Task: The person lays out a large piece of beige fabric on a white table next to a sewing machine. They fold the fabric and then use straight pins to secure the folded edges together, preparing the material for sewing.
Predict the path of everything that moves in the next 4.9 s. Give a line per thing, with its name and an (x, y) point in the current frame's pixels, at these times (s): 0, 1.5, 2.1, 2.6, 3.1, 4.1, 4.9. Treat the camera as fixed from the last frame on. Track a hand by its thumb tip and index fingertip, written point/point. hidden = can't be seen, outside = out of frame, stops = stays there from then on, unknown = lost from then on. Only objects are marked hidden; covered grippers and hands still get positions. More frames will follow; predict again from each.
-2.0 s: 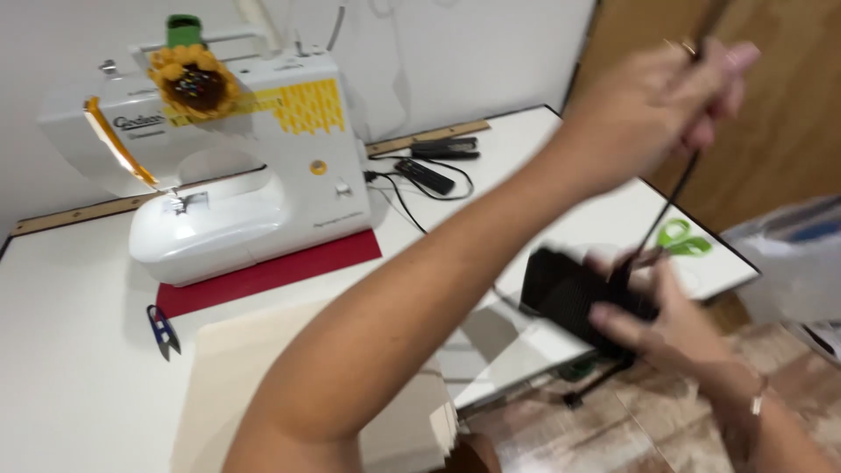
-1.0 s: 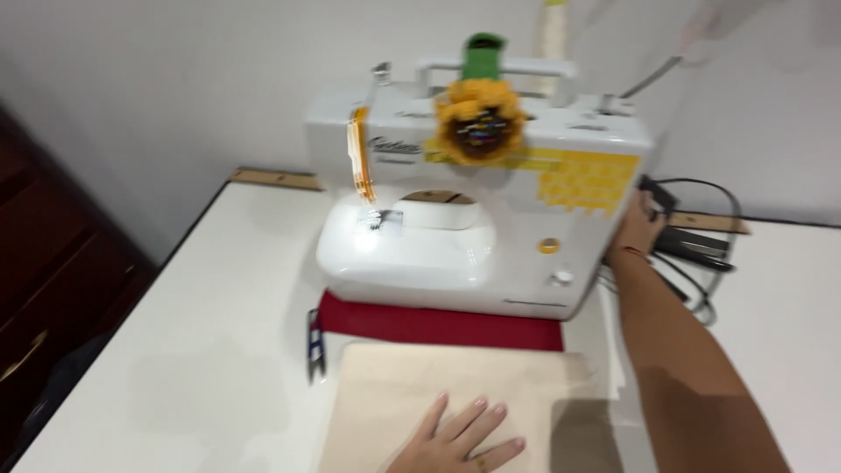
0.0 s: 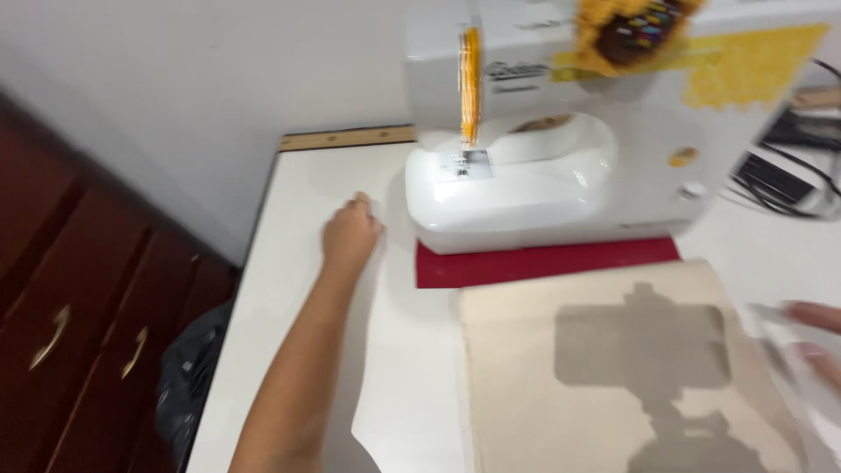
stack of beige fabric pieces: (624, 381) (627, 418) (582, 339) (524, 421) (507, 435) (512, 437) (505, 444)
left hand: (371, 220)/(363, 204) (564, 390)/(559, 370) (530, 241)/(532, 209) (340, 430)/(311, 384) outside outside outside
right hand: (797, 346)/(787, 314) outside (688, 449)/(623, 434) (718, 406)/(675, 413) (566, 449)/(525, 438) unknown

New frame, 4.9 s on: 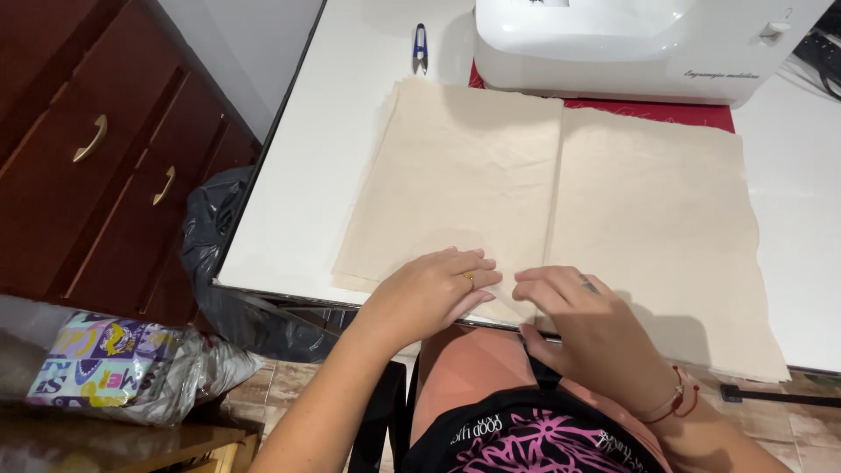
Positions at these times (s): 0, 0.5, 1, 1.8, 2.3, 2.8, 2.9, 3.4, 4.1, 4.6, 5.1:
stack of beige fabric pieces: (552, 217) (550, 214) (549, 211) (551, 216) (553, 220) (556, 227) (558, 230) (532, 224) (492, 215) (324, 113) (337, 100)
left hand: (491, 298)/(499, 277) (487, 293)/(499, 276) (455, 284)/(464, 258) (645, 290)/(642, 220) (577, 280)/(579, 220) (542, 163)/(535, 118) (506, 158)/(495, 113) (382, 158)/(351, 126) (319, 171)/(289, 126) (256, 243)/(237, 248) (281, 192)/(236, 165)
right hand: (530, 321)/(521, 298) (536, 323)/(520, 300) (511, 281)/(508, 274) (757, 234)/(791, 195) (746, 197)/(747, 165) (727, 172)/(707, 147) (720, 171)/(715, 145) (667, 197)/(715, 129) (662, 170)/(651, 137) outside (362, 140)/(355, 130)

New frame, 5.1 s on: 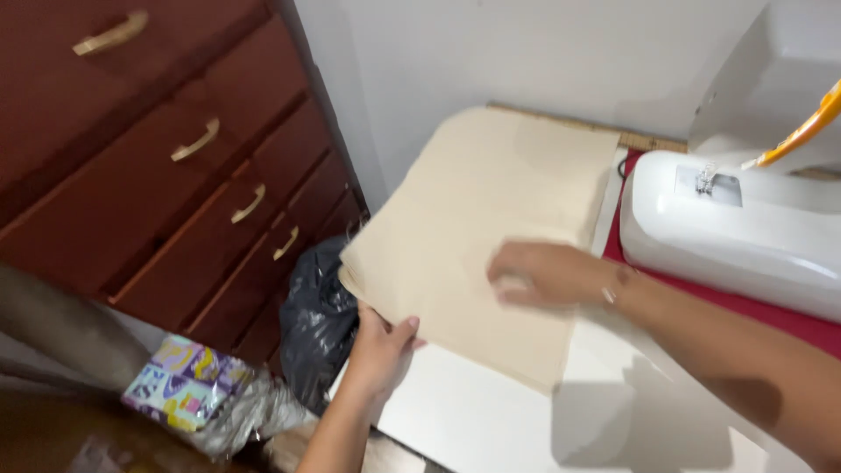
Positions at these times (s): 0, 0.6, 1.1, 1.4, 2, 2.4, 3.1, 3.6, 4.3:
single beige fabric sheet: hidden (489, 242) (495, 249) (529, 265) (802, 460) (821, 472) (794, 466) outside (807, 432)
left hand: (412, 321)/(376, 281) (502, 376)/(507, 357) (512, 367)/(511, 343) (426, 337)/(432, 319) outside outside (606, 346)/(608, 312) (635, 364)/(627, 279) (613, 328)/(623, 269)
right hand: (500, 290)/(493, 275) (544, 389)/(536, 374) (554, 359)/(546, 349) (680, 366)/(662, 360) outside outside outside outside outside

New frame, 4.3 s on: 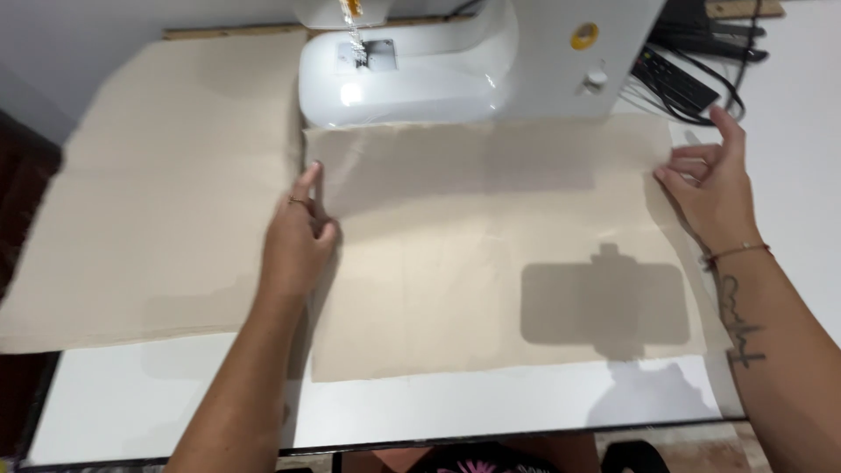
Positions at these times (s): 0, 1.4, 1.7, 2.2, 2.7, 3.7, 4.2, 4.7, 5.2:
single beige fabric sheet: (499, 243) (486, 235) (486, 234) (475, 236) (475, 234) (447, 237) (444, 237) (436, 237) (436, 237)
left hand: (326, 227)/(312, 164) (350, 324)/(365, 308) (332, 373)/(339, 341) (325, 352)/(322, 346) (321, 352)/(319, 341) (320, 355)/(316, 361) (323, 357)/(311, 361) (321, 401)/(323, 368) (327, 404)/(317, 365)

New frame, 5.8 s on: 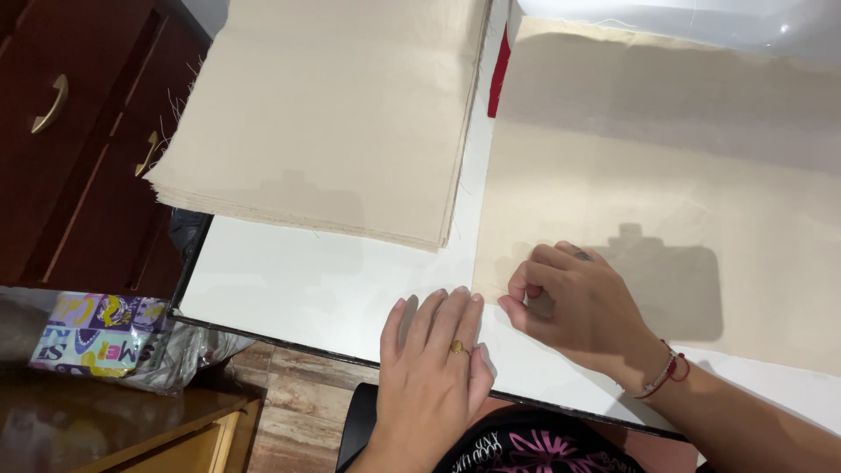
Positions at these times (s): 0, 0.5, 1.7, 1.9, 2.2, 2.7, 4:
single beige fabric sheet: (673, 191) (678, 190) (696, 193) (709, 195) (717, 200) (735, 202) (749, 208)
left hand: (477, 344)/(478, 296) (494, 357)/(495, 302) (588, 411)/(544, 311) (595, 420)/(547, 314) (601, 425)/(553, 313) (625, 430)/(574, 320) (683, 433)/(638, 326)
right hand: (507, 299)/(522, 302) (510, 302)/(524, 304) (563, 320)/(583, 315) (585, 325)/(597, 324) (587, 319)/(601, 320) (622, 332)/(629, 329) (678, 336)/(686, 340)

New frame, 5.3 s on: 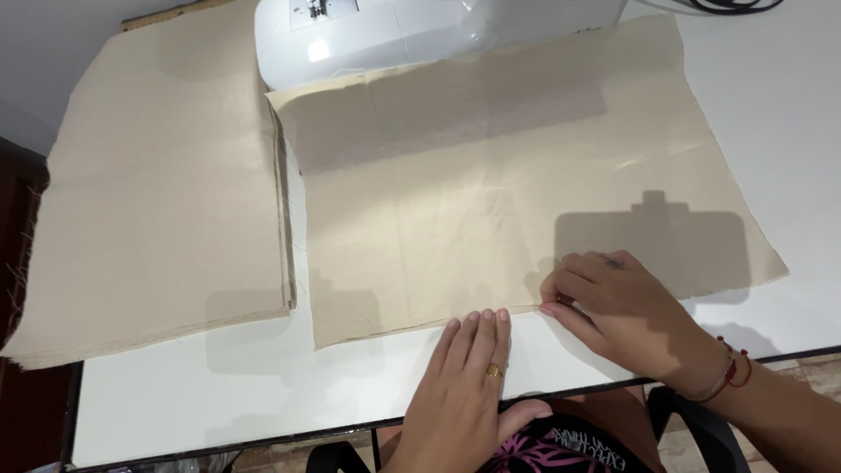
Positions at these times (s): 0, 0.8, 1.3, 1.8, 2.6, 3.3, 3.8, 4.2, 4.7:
single beige fabric sheet: (513, 184) (503, 192) (492, 195) (489, 197) (493, 197) stops
left hand: (554, 409)/(504, 313) (598, 397)/(551, 309) (621, 400)/(568, 307) (646, 404)/(582, 309) (679, 394)/(639, 300) (708, 377)/(666, 292) (736, 386)/(692, 284) (750, 385)/(695, 287) (768, 369)/(715, 283)
right hand: (549, 305)/(555, 310) (583, 310)/(606, 309) (598, 310)/(624, 307) (630, 307)/(635, 306) (649, 304)/(670, 301) (691, 297)/(708, 292) (707, 292)/(737, 288) (736, 282)/(741, 282) (746, 283)/(749, 276)

